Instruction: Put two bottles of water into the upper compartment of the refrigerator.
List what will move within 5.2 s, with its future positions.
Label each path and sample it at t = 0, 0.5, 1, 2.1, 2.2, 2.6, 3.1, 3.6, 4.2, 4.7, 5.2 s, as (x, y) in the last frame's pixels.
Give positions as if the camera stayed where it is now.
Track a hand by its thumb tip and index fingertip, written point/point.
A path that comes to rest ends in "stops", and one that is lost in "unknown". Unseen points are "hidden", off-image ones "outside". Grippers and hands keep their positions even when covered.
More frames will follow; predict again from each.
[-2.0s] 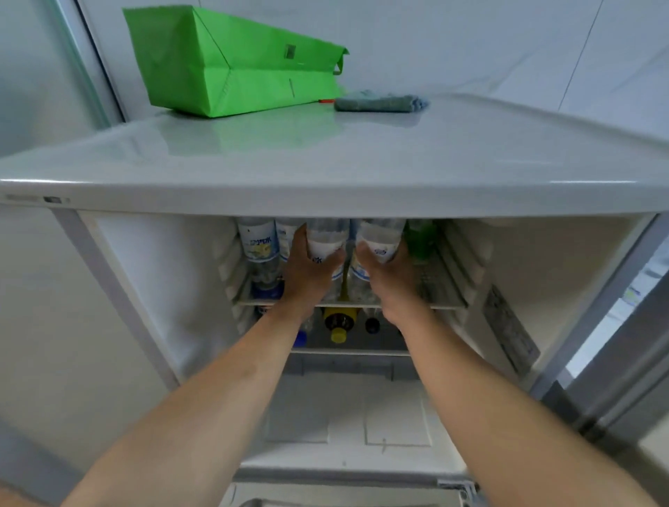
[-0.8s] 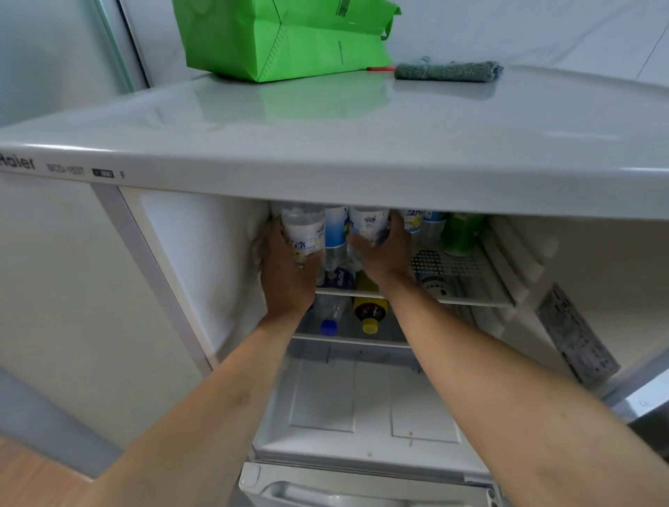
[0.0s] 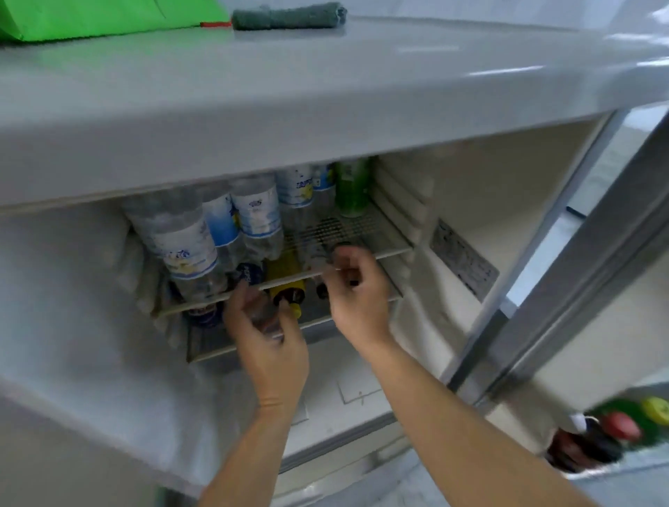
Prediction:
left hand: (283, 308)/(248, 284) (458, 407)/(440, 377) outside outside outside outside outside outside outside (665, 195)/(652, 190) (581, 164)/(560, 150)
right hand: (325, 268)/(333, 255) (548, 450)/(554, 445) outside outside outside outside outside outside outside outside (613, 143)/(595, 137)

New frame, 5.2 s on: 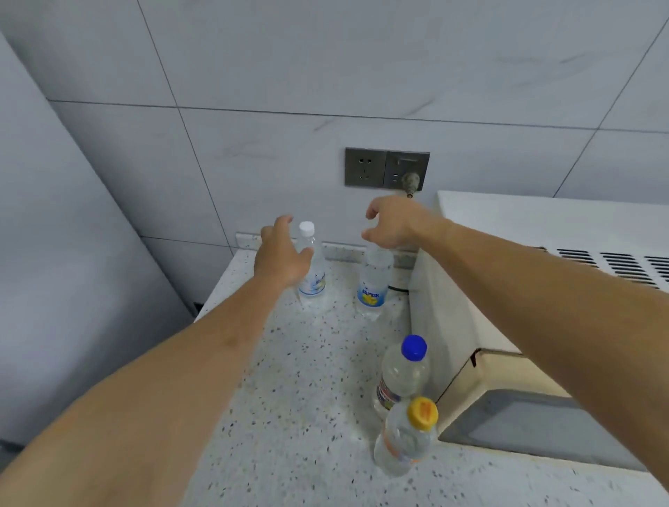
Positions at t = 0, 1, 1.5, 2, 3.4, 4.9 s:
clear water bottle with white cap and pale lemon label: (309, 270) (270, 370) (256, 421) (268, 417) outside outside
clear water bottle with white cap and blue lemon label: (374, 280) (339, 340) (319, 391) (336, 400) outside outside
left hand: (310, 246)/(290, 216) (270, 333)/(272, 306) (268, 418)/(239, 387) (283, 455)/(250, 417) unknown
right hand: (361, 230)/(368, 213) (334, 310)/(335, 309) (282, 376)/(300, 346) (295, 434)/(328, 395) outside outside

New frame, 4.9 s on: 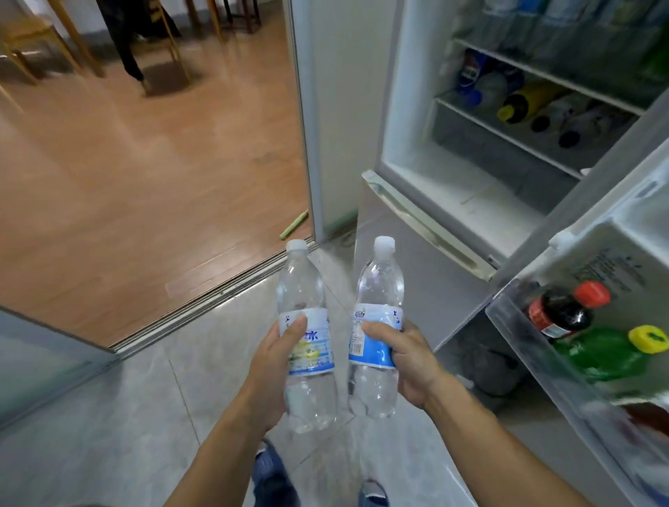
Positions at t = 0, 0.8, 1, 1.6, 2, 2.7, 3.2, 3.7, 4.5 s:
clear water bottle with white cap and pale label: (500, 13) (500, 13) (500, 13) (500, 13) (500, 13) (500, 13) (500, 13) outside outside
clear water bottle with white cap and pale lemon label: (305, 340) (376, 124) (409, 86) outside outside outside outside outside outside
clear water bottle with white cap and blue lemon label: (376, 331) (433, 153) (475, 125) outside outside outside outside outside outside
left hand: (306, 322)/(314, 317) (394, 144)/(394, 129) (424, 109)/(422, 93) outside outside (544, 7)/outside (533, 26)/outside (522, 37)/outside (504, 79)/(502, 35)
right hand: (359, 332)/(357, 320) (423, 169)/(449, 158) (459, 145)/(488, 133) (565, 16)/outside outside (567, 17)/(614, 7) (573, 16)/(619, 4) (562, 22)/(620, 5) (565, 87)/(575, 81)

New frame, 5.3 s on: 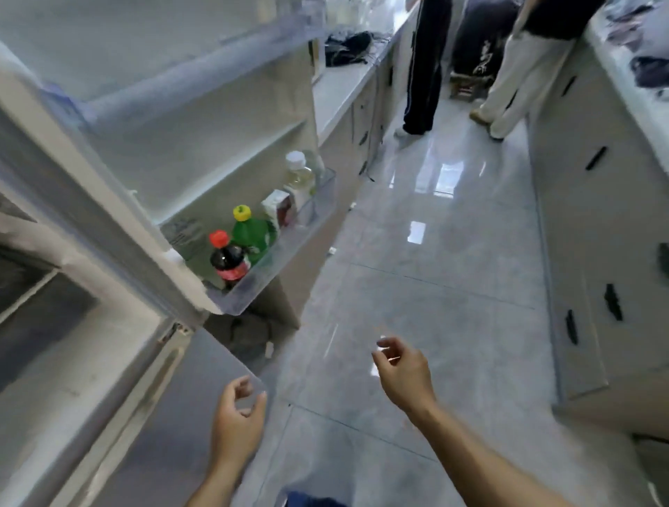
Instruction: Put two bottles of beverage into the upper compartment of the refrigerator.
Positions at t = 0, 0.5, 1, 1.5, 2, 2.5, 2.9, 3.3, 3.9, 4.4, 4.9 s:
Pepsi bottle with blue cap and blue label: hidden hidden hidden hidden (251, 97) (251, 97) (251, 97) (251, 97) (251, 97) (255, 98) (287, 114)
clear bottle with yellow cap and orange label: hidden hidden hidden (274, 103) (274, 103) (274, 103) (274, 103) (274, 103) (276, 104) (303, 102) (309, 101)
left hand: (260, 397)/(250, 383) (296, 468)/(281, 453) (360, 352)/(351, 346) (390, 309)/(383, 313) (387, 278)/(384, 283) (385, 202)/(382, 206) (376, 190)/(370, 195) (336, 144)/(329, 145) (266, 103)/(255, 112) (271, 89)/(250, 92) (290, 99)/(282, 105)
right hand: (375, 351)/(375, 347) (512, 484)/(516, 489) (543, 500)/outside (558, 324)/(561, 329) (512, 229)/(515, 233) (480, 196)/(484, 196) (425, 157)/(428, 159) (353, 112)/(351, 115) (278, 91)/(277, 78) (300, 89)/(300, 83) (310, 84)/(308, 86)

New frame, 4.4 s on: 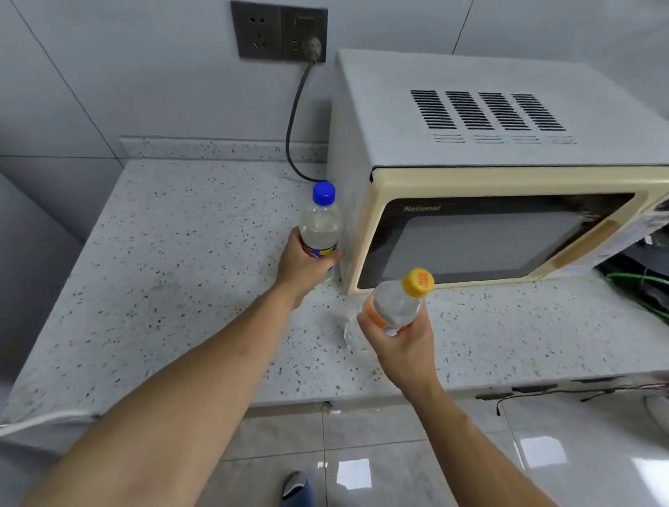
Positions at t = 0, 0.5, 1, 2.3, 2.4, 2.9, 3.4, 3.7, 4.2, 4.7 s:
Pepsi bottle with blue cap and blue label: (320, 234) (268, 334) outside hidden hidden hidden hidden hidden outside hidden
clear bottle with yellow cap and orange label: (389, 312) (399, 325) (333, 494) hidden outside outside outside outside outside outside
left hand: (345, 251)/(316, 223) (291, 325)/(269, 316) outside unknown
right hand: (360, 315)/(384, 301) (375, 336)/(394, 322) outside unknown

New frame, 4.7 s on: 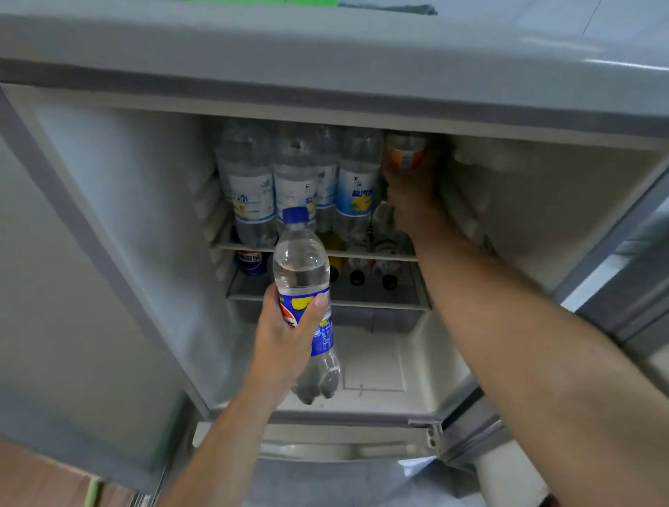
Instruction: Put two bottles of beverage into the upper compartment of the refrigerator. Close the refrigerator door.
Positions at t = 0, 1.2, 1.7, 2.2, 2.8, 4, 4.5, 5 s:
Pepsi bottle with blue cap and blue label: (305, 310) (388, 248) (415, 194) (407, 193) stops
clear bottle with yellow cap and orange label: (402, 172) (389, 161) (389, 161) (389, 161) (389, 161) hidden hidden hidden
refrigerator door with shelves: (632, 335) (632, 335) (632, 335) (632, 335) (632, 335) outside outside hidden
left hand: (324, 298)/(305, 281) (389, 253)/(386, 226) (298, 302)/(303, 284) (291, 332)/(299, 312) (339, 382)/(350, 385) outside outside unknown
right hand: (378, 156)/(418, 144) (355, 274)/(384, 242) (394, 198)/(424, 180) (384, 206)/(423, 181) (438, 396)/(435, 395) outside outside unknown

